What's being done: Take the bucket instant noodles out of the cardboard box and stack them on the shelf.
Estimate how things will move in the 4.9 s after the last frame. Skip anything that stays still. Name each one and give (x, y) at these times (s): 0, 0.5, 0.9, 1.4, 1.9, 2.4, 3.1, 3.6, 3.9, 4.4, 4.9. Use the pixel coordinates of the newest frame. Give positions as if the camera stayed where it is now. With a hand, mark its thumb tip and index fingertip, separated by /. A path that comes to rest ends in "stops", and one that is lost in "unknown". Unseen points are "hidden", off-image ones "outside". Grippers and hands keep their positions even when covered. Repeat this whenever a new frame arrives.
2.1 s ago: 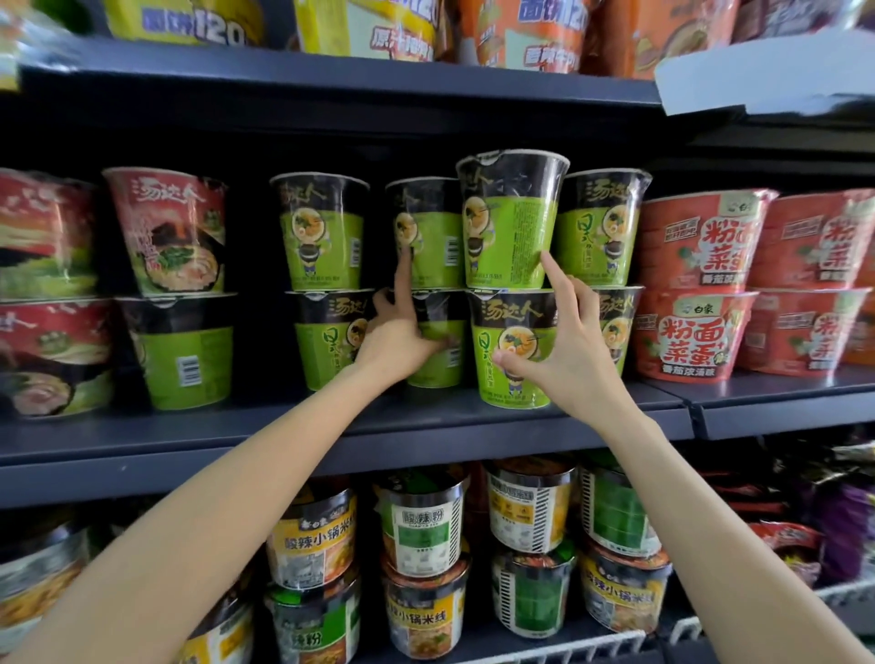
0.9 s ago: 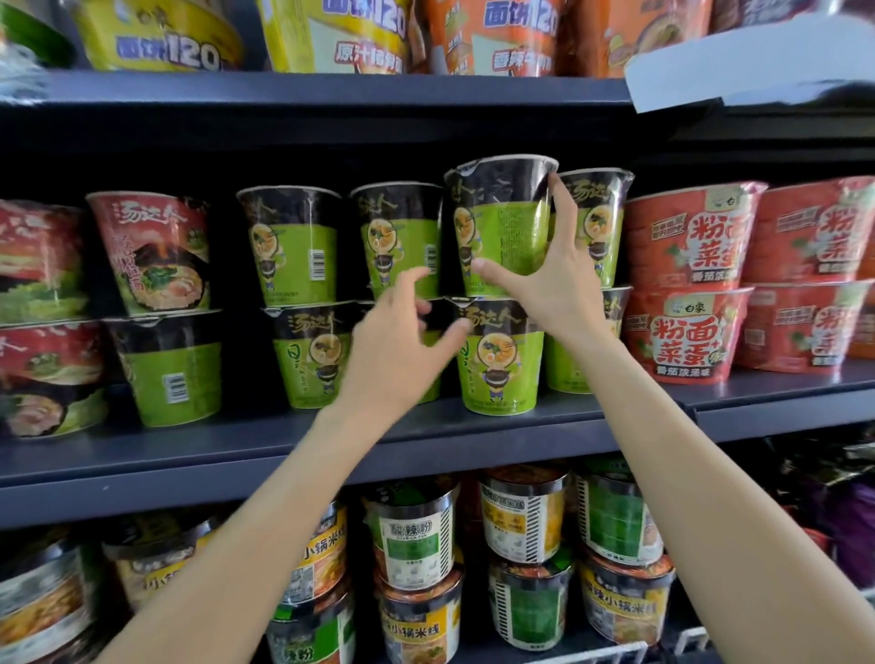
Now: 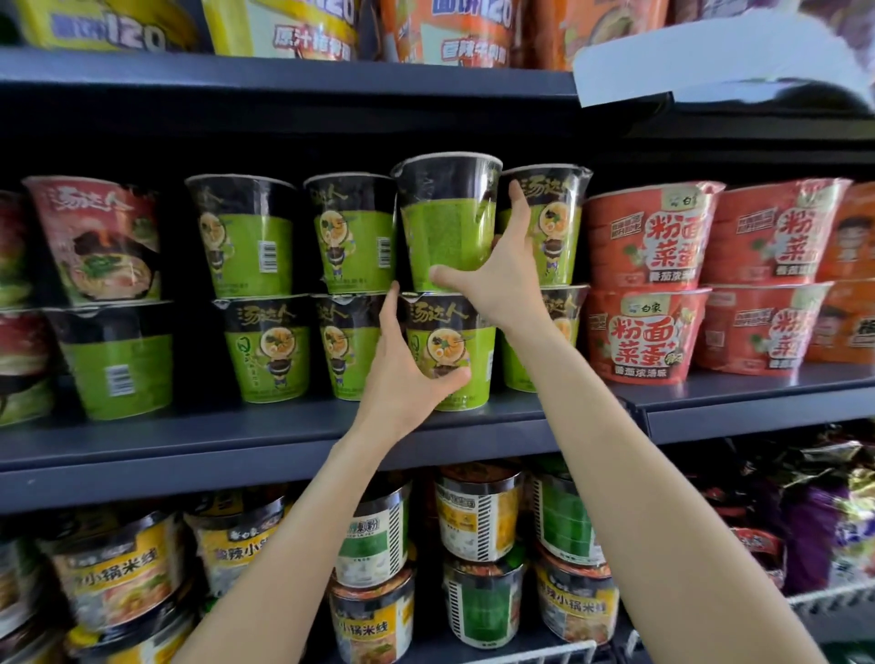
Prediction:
green and black noodle cup: (351, 233) (351, 233) (351, 233) (351, 233) (351, 233) (351, 233) (351, 233) (353, 235) (336, 231) (316, 230) (329, 231)
green and black noodle cup: (350, 345) (350, 345) (350, 345) (350, 345) (350, 345) (350, 345) (350, 345) (329, 348) (317, 349) (308, 351) (322, 354)
green and black noodle cup: (243, 235) (243, 235) (243, 235) (243, 235) (243, 235) (243, 235) (242, 236) (212, 238) stops
green and black noodle cup: (265, 348) (265, 348) (265, 348) (265, 348) (265, 348) (265, 348) (260, 348) (206, 354) (174, 353) stops
left hand: (471, 367)/(393, 279) (467, 368)/(385, 279) (471, 366)/(386, 274) (476, 358)/(392, 274) (467, 360)/(386, 285) (453, 358)/(394, 300) (304, 343)/(212, 252) (255, 337)/(173, 263) (270, 330)/(232, 278) (337, 354)/(269, 277) (347, 360)/(284, 294)
right hand: (431, 270)/(512, 186) (419, 266)/(494, 219) (414, 260)/(491, 202) (421, 270)/(492, 196) (428, 271)/(495, 198) (437, 272)/(499, 207) (333, 328)/(356, 270) (328, 350)/(351, 289) (317, 354)/(342, 294) (346, 318)/(340, 252) (320, 268)/(380, 189)

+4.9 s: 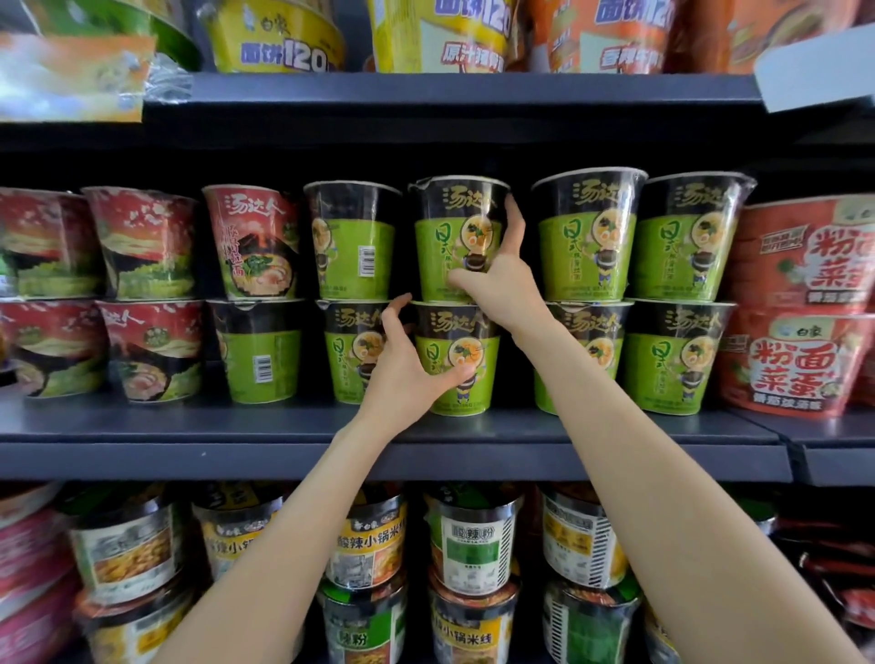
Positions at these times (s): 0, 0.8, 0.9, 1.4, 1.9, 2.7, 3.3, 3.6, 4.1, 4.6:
green and black noodle cup: (353, 241) (353, 241) (353, 241) (353, 241) (353, 241) (346, 240) (334, 233) (344, 234) stops
green and black noodle cup: (354, 352) (354, 352) (354, 352) (354, 352) (354, 352) (330, 351) (316, 362) (320, 361) (326, 360) (345, 359)
left hand: (472, 366)/(413, 297) (483, 363)/(422, 295) (485, 363)/(421, 294) (488, 365)/(423, 295) (490, 364)/(427, 294) (360, 350)/(307, 260) (359, 358)/(284, 260) (358, 362)/(290, 266) (357, 363)/(296, 270) (366, 359)/(301, 271)
right hand: (451, 274)/(513, 198) (446, 278)/(516, 202) (447, 278)/(517, 202) (542, 302)/(560, 256) (577, 331)/(586, 298) (352, 332)/(364, 261) (296, 258)/(384, 191) (310, 264)/(410, 192) (315, 261)/(404, 194) (327, 274)/(395, 199)

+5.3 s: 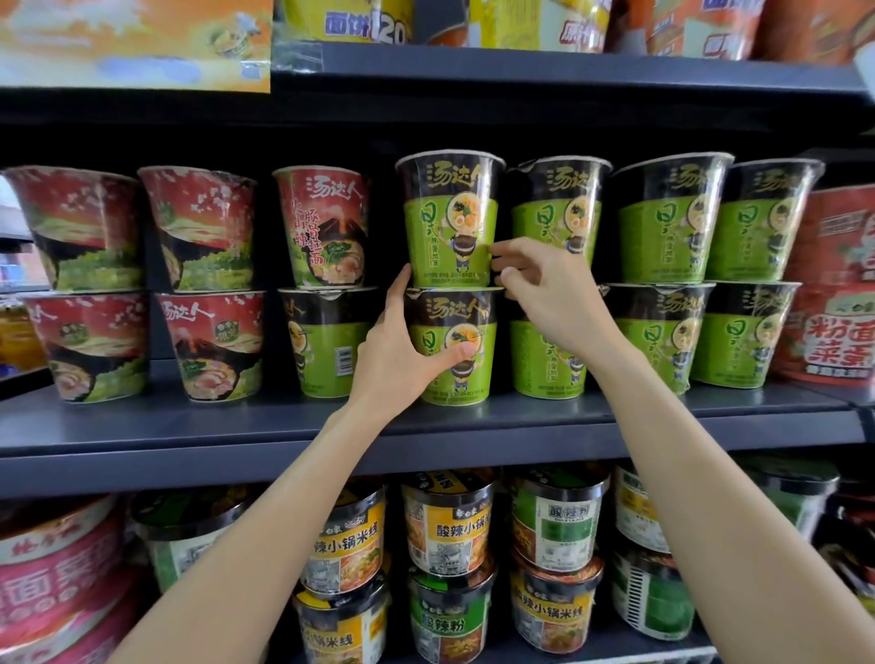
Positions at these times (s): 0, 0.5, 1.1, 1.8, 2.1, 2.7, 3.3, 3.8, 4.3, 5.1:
left hand: (476, 346)/(408, 263) (478, 346)/(408, 262) (273, 316)/(252, 268) (296, 336)/(256, 275) (304, 325)/(263, 270) (330, 333)/(276, 262) (339, 333)/(281, 268) (339, 356)/(285, 260) (347, 353)/(289, 262) (359, 258)/(293, 207)
right hand: (507, 268)/(490, 247) (497, 266)/(488, 243) (366, 324)/(355, 278) (295, 341)/(364, 261) (294, 338)/(363, 258) (282, 273)/(358, 168) (284, 264)/(373, 182) (311, 273)/(367, 206) (344, 344)/(366, 298) (343, 345)/(358, 281)

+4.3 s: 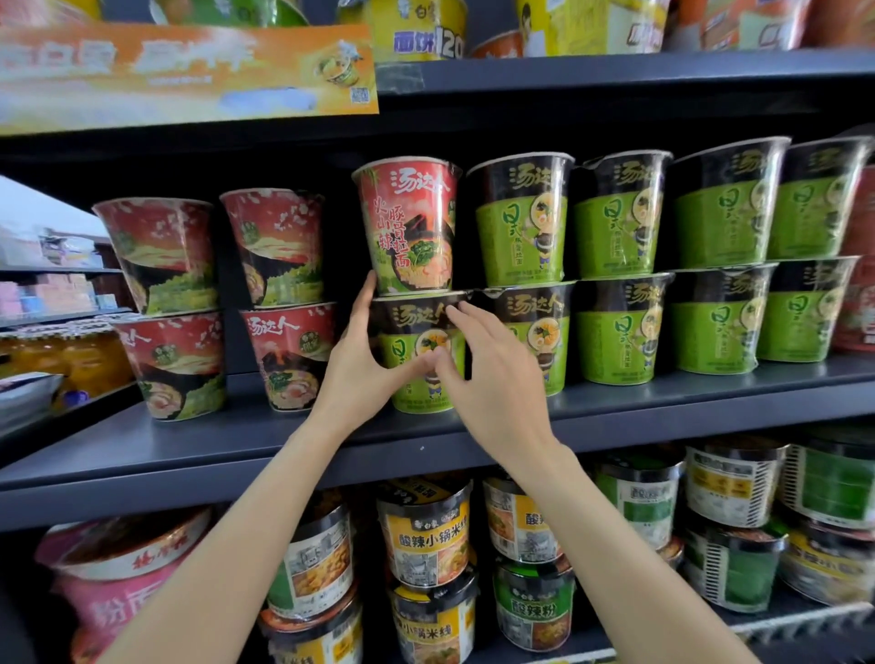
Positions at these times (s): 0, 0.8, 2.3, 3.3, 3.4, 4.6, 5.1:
red noodle cup: (276, 246) (276, 246) (272, 240) (309, 236) (307, 235) (304, 234) (297, 235)
red noodle cup: (290, 356) (290, 356) (312, 361) (327, 363) stops
left hand: (436, 353)/(372, 269) (440, 261)/(366, 217) (283, 339)/(223, 282) (301, 271)/(268, 233) (315, 270)/(263, 229) (307, 274)/(275, 248) (292, 272)/(282, 251)
right hand: (437, 343)/(450, 299) (433, 345)/(443, 283) (289, 366)/(339, 285) (297, 368)/(360, 290) (299, 371)/(362, 291) (295, 378)/(354, 287) (300, 379)/(357, 288)

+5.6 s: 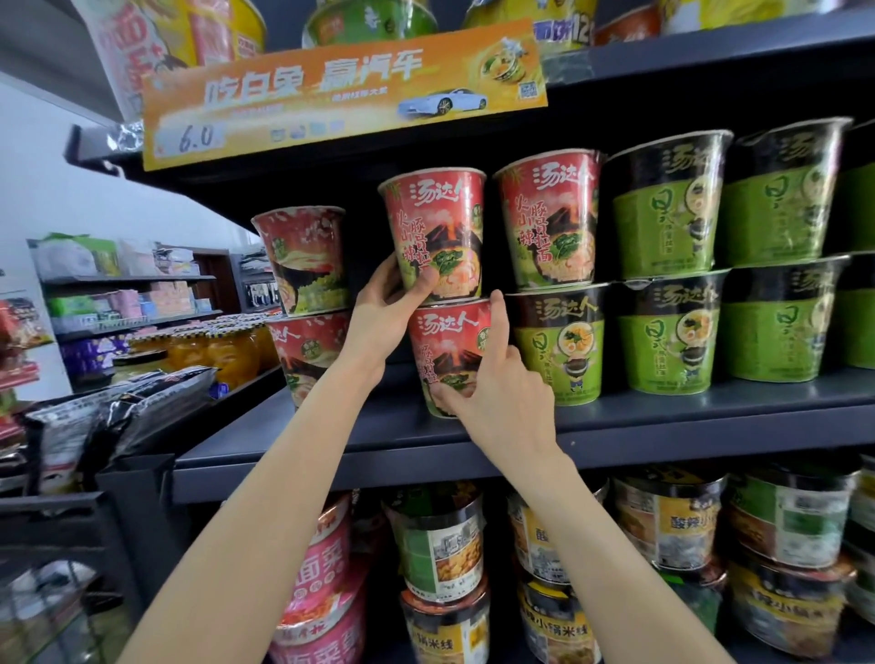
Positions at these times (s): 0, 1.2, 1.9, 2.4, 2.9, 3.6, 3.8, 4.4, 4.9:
red noodle cup: (451, 357) (469, 352) stops
red noodle cup: (302, 260) (312, 256) (322, 247) (317, 250) (314, 251) (302, 252) (303, 249) (315, 251) (313, 252)
red noodle cup: (306, 352) (322, 364) (342, 371) (335, 372) stops
left hand: (435, 273)/(414, 251) (306, 354)/(285, 302) (330, 356)/(301, 300) (317, 340)/(293, 295) (306, 246)/(296, 236) (303, 265)/(297, 248) (327, 283)/(269, 248) (288, 265)/(282, 249) (296, 282)/(279, 250)
right hand: (435, 378)/(506, 288) (304, 360)/(344, 287) (337, 346)/(367, 278) (334, 348)/(362, 285) (309, 312)/(330, 252) (317, 305)/(333, 243) (324, 304)/(354, 240) (300, 277)/(372, 236) (310, 281)/(368, 212)

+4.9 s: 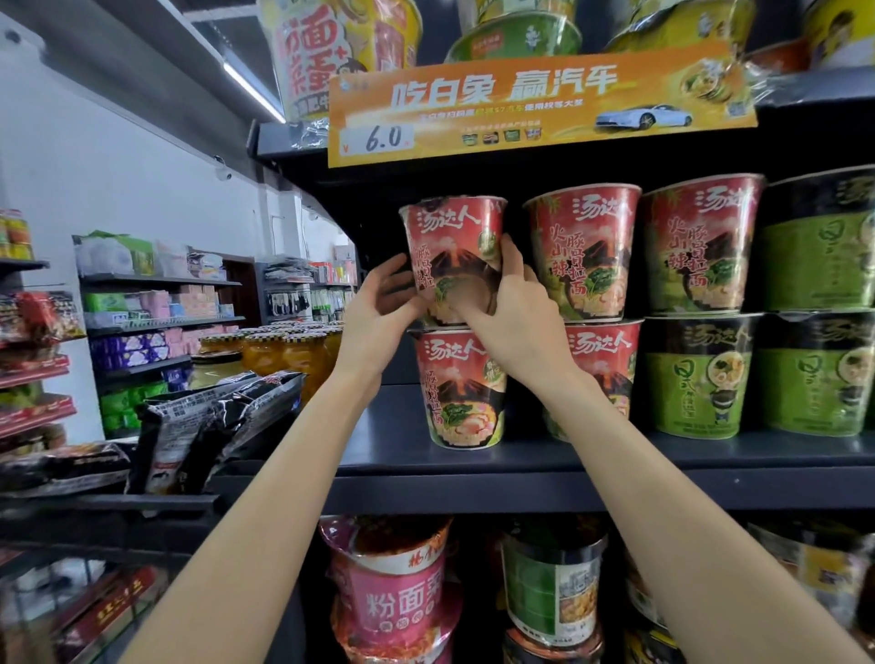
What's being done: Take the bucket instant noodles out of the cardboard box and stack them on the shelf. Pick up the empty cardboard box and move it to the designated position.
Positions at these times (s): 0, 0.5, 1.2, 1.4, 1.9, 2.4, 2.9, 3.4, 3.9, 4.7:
left hand: (429, 289)/(406, 256) (437, 296)/(416, 264) (472, 372)/(425, 292) (479, 372)/(429, 292) (470, 372)/(439, 324) outside unknown
right hand: (449, 289)/(508, 224) (467, 288)/(509, 225) (472, 360)/(495, 308) (475, 357)/(500, 306) (555, 393)/(557, 361) outside unknown

